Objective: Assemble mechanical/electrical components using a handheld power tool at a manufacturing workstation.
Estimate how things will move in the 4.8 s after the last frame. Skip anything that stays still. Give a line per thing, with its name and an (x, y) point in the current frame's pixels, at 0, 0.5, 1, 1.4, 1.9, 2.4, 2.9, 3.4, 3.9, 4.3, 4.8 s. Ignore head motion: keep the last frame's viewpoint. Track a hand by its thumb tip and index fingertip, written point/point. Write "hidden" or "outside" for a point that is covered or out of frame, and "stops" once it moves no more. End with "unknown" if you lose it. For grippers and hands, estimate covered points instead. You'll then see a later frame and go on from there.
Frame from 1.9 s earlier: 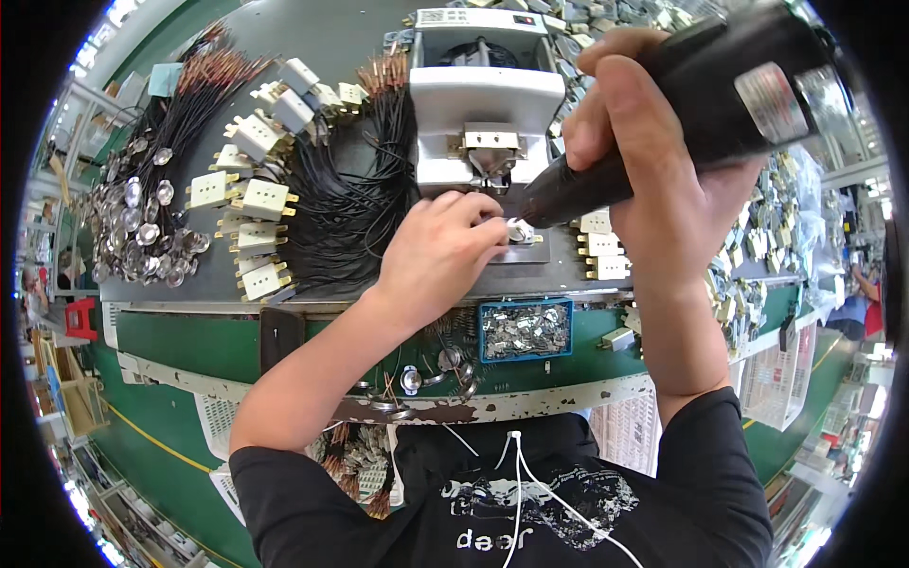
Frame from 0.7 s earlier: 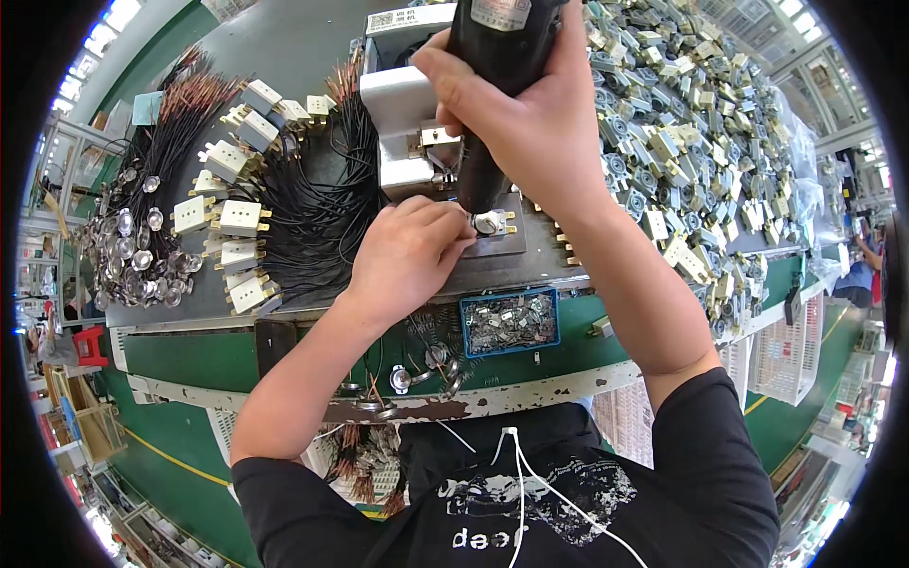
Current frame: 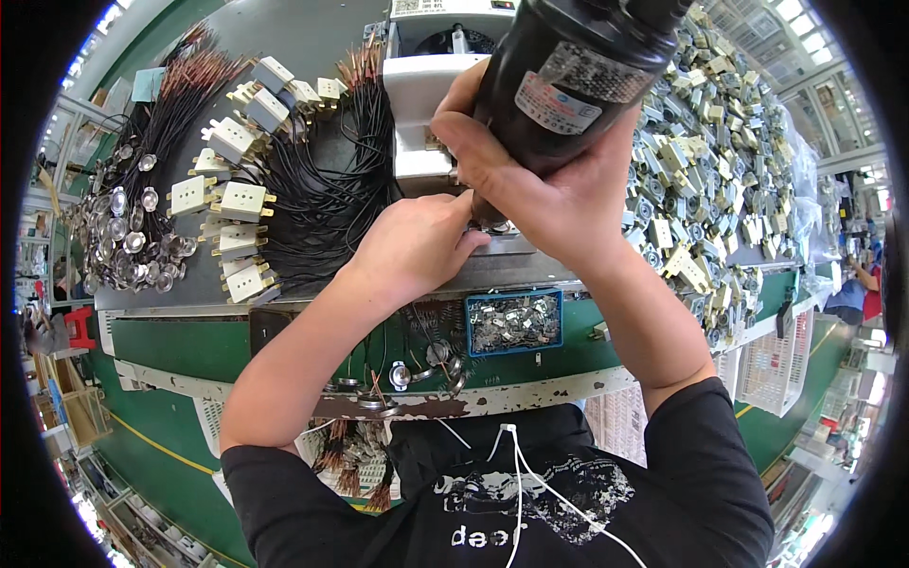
black electric screwdriver: (561, 92) (591, 93) (690, 67) (605, 84) stops
white and metal thermostat body: hidden hidden (502, 246) (347, 177) (435, 221) (161, 216) (184, 255) stops
white and metal thermostat body: hidden hidden hidden hidden hidden (632, 228) (540, 225) (499, 219) stops
black capillary wire with metal disc: hidden hidden hidden hidden hidden hidden hidden hidden hidden (421, 343) (539, 324)
left hand: (481, 235)/(463, 210) (477, 244)/(467, 216) (485, 266)/(506, 236) (321, 202)/(328, 126) (431, 238)/(442, 168) (169, 204)/(155, 188) (394, 227)/(402, 218) (373, 208)/(370, 192) (359, 239)/(361, 228) (359, 258)/(356, 246) (458, 226)/(457, 212)
right hand: (442, 130)/(461, 106) (490, 109)/(498, 78) (640, 36)/(707, 9) (611, 162)/(613, 138) (606, 173)/(612, 145) (646, 223)/(626, 196) (537, 253)/(553, 173) (517, 242)/(515, 225) (485, 333)/(455, 321) (437, 365)/(424, 362) (530, 335)/(528, 289)

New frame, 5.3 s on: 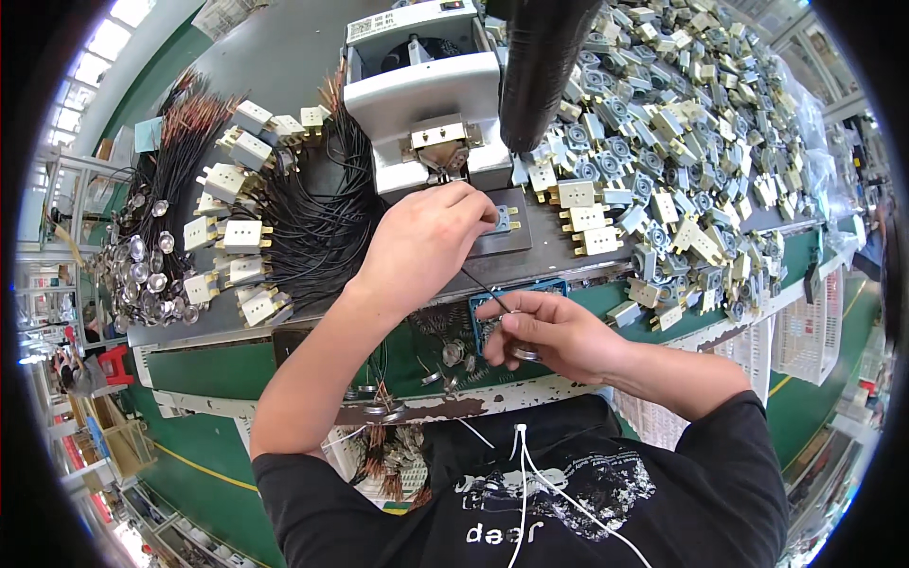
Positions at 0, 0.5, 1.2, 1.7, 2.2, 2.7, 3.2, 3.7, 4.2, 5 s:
black electric screwdriver: (543, 64) (543, 64) (543, 64) (543, 64) (543, 64) (543, 64) (547, 69) (623, 35) (573, 15) (646, 68)
black capillary wire with metal disc: (521, 341) (497, 270) (484, 237) (464, 282) (475, 289) (473, 241) (486, 218) (474, 222) stops
left hand: (482, 228)/(480, 219) (449, 284)/(466, 264) (449, 262)/(455, 242) (460, 278)/(458, 267) (482, 294)/(458, 275) (485, 270)/(497, 225) (478, 233)/(487, 199) stops
right hand: (506, 319)/(473, 312) (523, 283)/(510, 264) (531, 227)/(508, 202) (511, 256)/(492, 250) (514, 293)/(491, 264) (545, 239)/(527, 190) (488, 16)/outside outside (396, 32)/outside (512, 55)/(501, 43)

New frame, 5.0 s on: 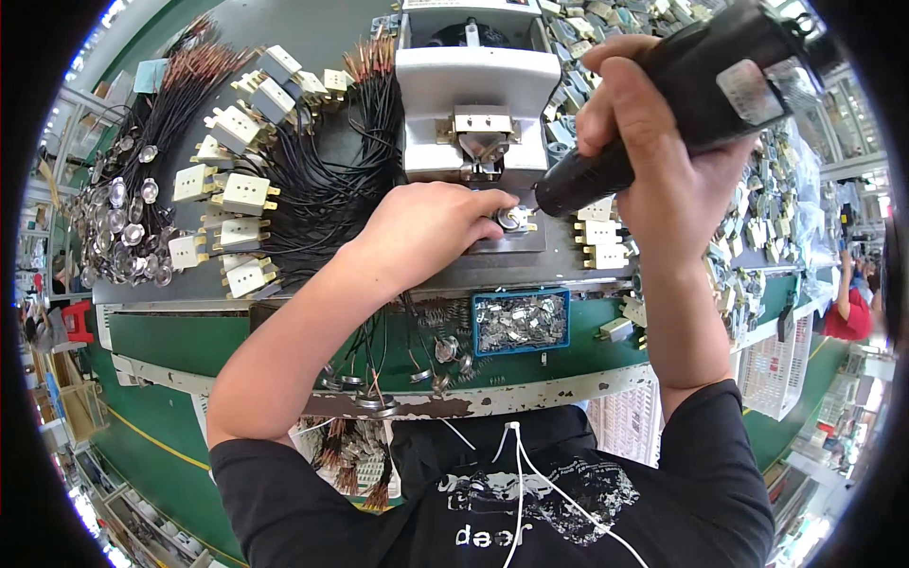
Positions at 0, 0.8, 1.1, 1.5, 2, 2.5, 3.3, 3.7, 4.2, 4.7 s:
black electric screwdriver: (689, 106) (665, 115) (670, 122) (644, 122) (719, 177) (660, 75) (630, 59) (682, 111) (596, 93) (569, 90)
left hand: (495, 234)/(501, 205) (495, 234)/(496, 205) (490, 235)/(494, 209) (487, 234)/(499, 205) (501, 336)/(505, 328) (510, 334)/(521, 322) (478, 234)/(470, 227) (480, 240)/(479, 233) (475, 242)/(477, 231) (485, 234)/(462, 215)
right hand: (617, 69)/(597, 53) (567, 103)/(596, 47) (563, 118)/(640, 26) (544, 123)/(544, 98) (830, 170)/(756, 59) (574, 13)/outside (496, 55)/outside (569, 82)/(574, 62) (484, 99)/(508, 73) (461, 134)/(474, 110)

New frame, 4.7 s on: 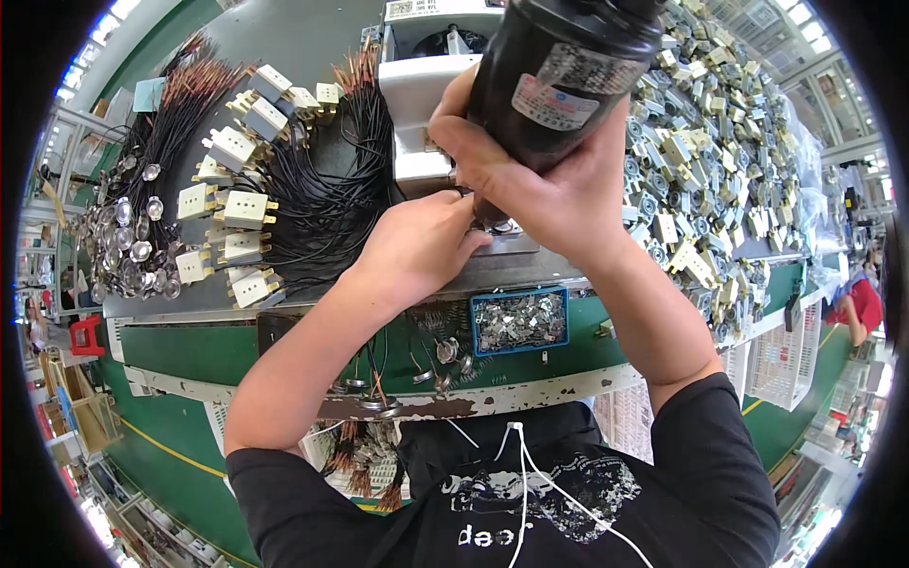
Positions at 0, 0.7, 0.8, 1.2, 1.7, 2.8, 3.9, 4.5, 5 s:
black electric screwdriver: (554, 88) (715, 65) (716, 66) (560, 82) stops
white and metal thermostat body: hidden (518, 228) (511, 246) (498, 216) (386, 198) (241, 128) stops
white and metal thermostat body: hidden hidden hidden hidden (643, 141) (537, 225) (489, 219) (504, 220) (504, 220)
black capillary wire with metal disc: hidden hidden (514, 242) (503, 223) hidden hidden hidden hidden hidden
black capillary wire with metal disc: hidden hidden hidden hidden hidden hidden (445, 347) (445, 347) (472, 362)
left hand: (483, 235)/(460, 217) (499, 257)/(514, 219) (498, 268)/(518, 235) (460, 225)/(469, 186) (396, 212)/(382, 139) (431, 229)/(432, 219) (391, 224)/(387, 211) (384, 233)/(377, 219) (394, 290)/(391, 276)
right hand: (445, 139)/(455, 115) (684, 18)/(666, 8) (686, 26)/(689, 12) (716, 102)/(757, 92) (640, 150)/(642, 119) (557, 245)/(547, 211) (513, 234)/(501, 215) (454, 303)/(460, 278) (442, 288)/(442, 296)

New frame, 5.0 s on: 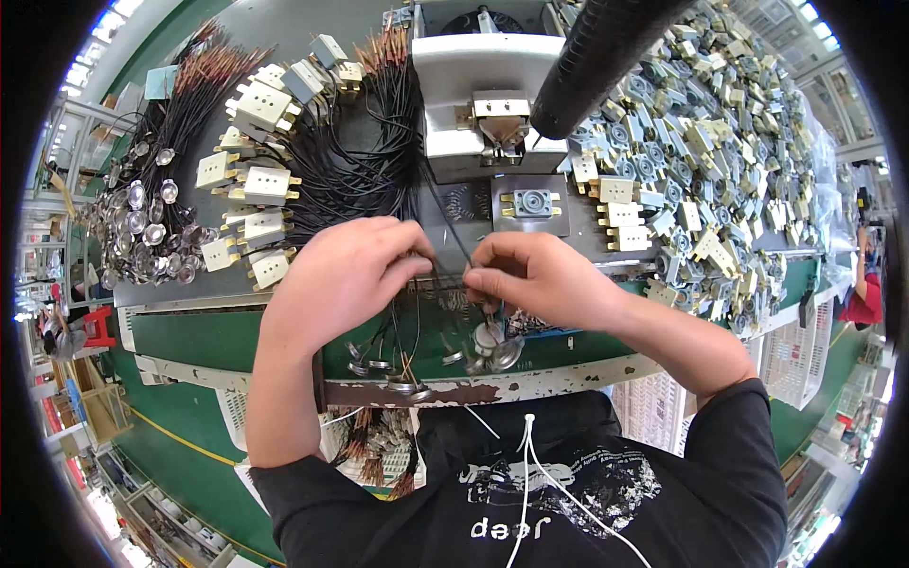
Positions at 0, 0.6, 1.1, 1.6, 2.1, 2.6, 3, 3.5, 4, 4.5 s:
black capillary wire with metal disc: (500, 345) (545, 291) (550, 299) (580, 293) (579, 239) (560, 250) (595, 174) (557, 217) (548, 241) (543, 238)
left hand: (420, 272)/(418, 257) (455, 241)/(451, 219) (523, 209)/(521, 199) (536, 238)/(534, 213) (486, 258)/(514, 244) (490, 254)/(495, 238) (511, 237)/(519, 223) (480, 240)/(486, 231) (502, 252)/(493, 236) (510, 260)/(494, 235)
right hand: (470, 269)/(469, 279) (533, 292)/(497, 262) (536, 310)/(524, 284) (564, 317)/(550, 262) (573, 248)/(546, 218) (561, 237)/(526, 229) (584, 192)/(576, 149) (560, 237)/(542, 200) (553, 259)/(526, 223) (559, 250)/(535, 212)

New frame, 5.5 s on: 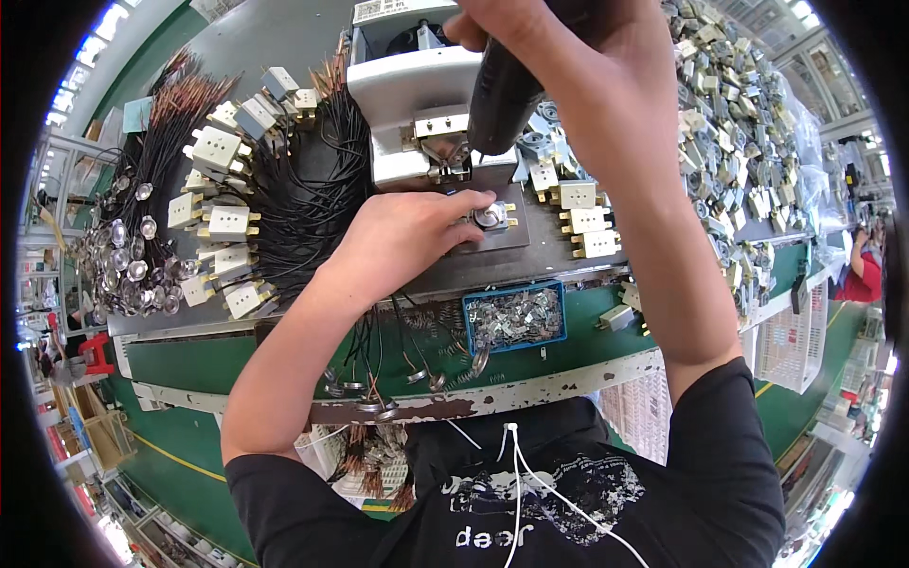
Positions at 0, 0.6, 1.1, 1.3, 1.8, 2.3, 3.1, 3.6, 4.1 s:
black electric screwdriver: (518, 71) (632, 66) (562, 16) (537, 15) (553, 14) (560, 19) (556, 21) (654, 92) (624, 89)
black capillary wire with metal disc: (489, 216) (470, 220) (463, 225) (464, 226) (455, 228) (446, 231) (453, 230) (463, 223) (467, 225)
right hand: outside outside (491, 27)/outside (489, 65)/(526, 19) (395, 64)/outside (431, 42)/outside (426, 30)/outside (557, 79)/outside (504, 101)/(510, 90)

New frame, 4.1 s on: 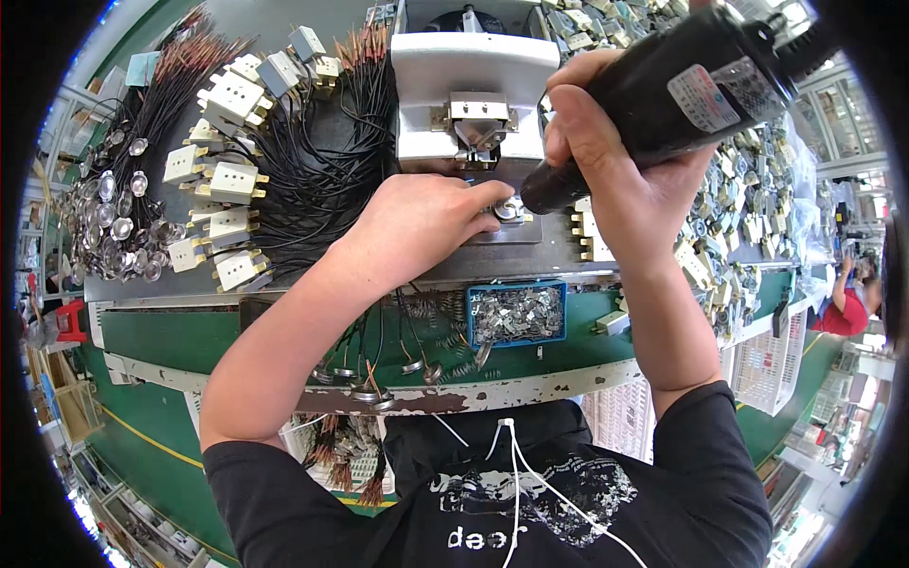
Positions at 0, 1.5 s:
black electric screwdriver: (668, 102) (702, 77)
black capillary wire with metal disc: (506, 209) (524, 209)
left hand: (490, 226)/(492, 195) (507, 320)/(522, 314)
right hand: (555, 93)/(562, 84) outside

